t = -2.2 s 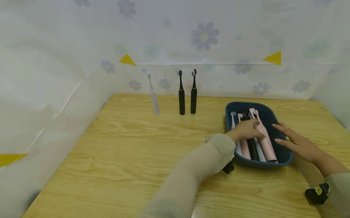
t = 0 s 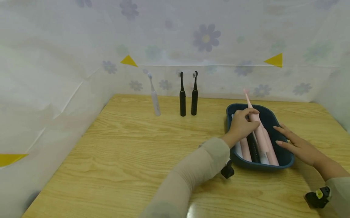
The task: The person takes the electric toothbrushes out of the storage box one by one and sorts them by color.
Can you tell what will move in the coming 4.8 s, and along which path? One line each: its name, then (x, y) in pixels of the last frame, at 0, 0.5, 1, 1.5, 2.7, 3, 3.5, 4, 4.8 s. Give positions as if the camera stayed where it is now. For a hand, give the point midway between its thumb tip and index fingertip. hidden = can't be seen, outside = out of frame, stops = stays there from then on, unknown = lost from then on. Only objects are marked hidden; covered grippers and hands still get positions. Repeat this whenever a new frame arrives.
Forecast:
pink electric toothbrush: (256, 122) (248, 117) (234, 114) (216, 114) (166, 111) (155, 111) (138, 106) (129, 105) (124, 105)
left hand: (261, 118) (253, 111) (236, 109) (217, 109) (168, 110) (156, 109) (139, 105) (130, 105) (125, 105)

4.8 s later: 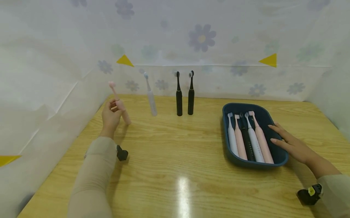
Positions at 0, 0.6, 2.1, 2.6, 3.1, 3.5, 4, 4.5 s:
left hand: (121, 105) (121, 106) (122, 108) (132, 108) (150, 108) (171, 111) (194, 115) (218, 122)

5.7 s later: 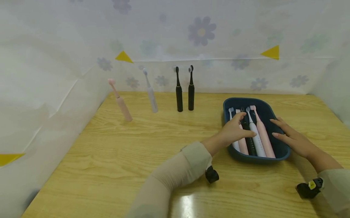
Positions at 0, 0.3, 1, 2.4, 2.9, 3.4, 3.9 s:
left hand: (254, 123) (254, 121) (251, 120) (251, 127) (250, 134) unknown

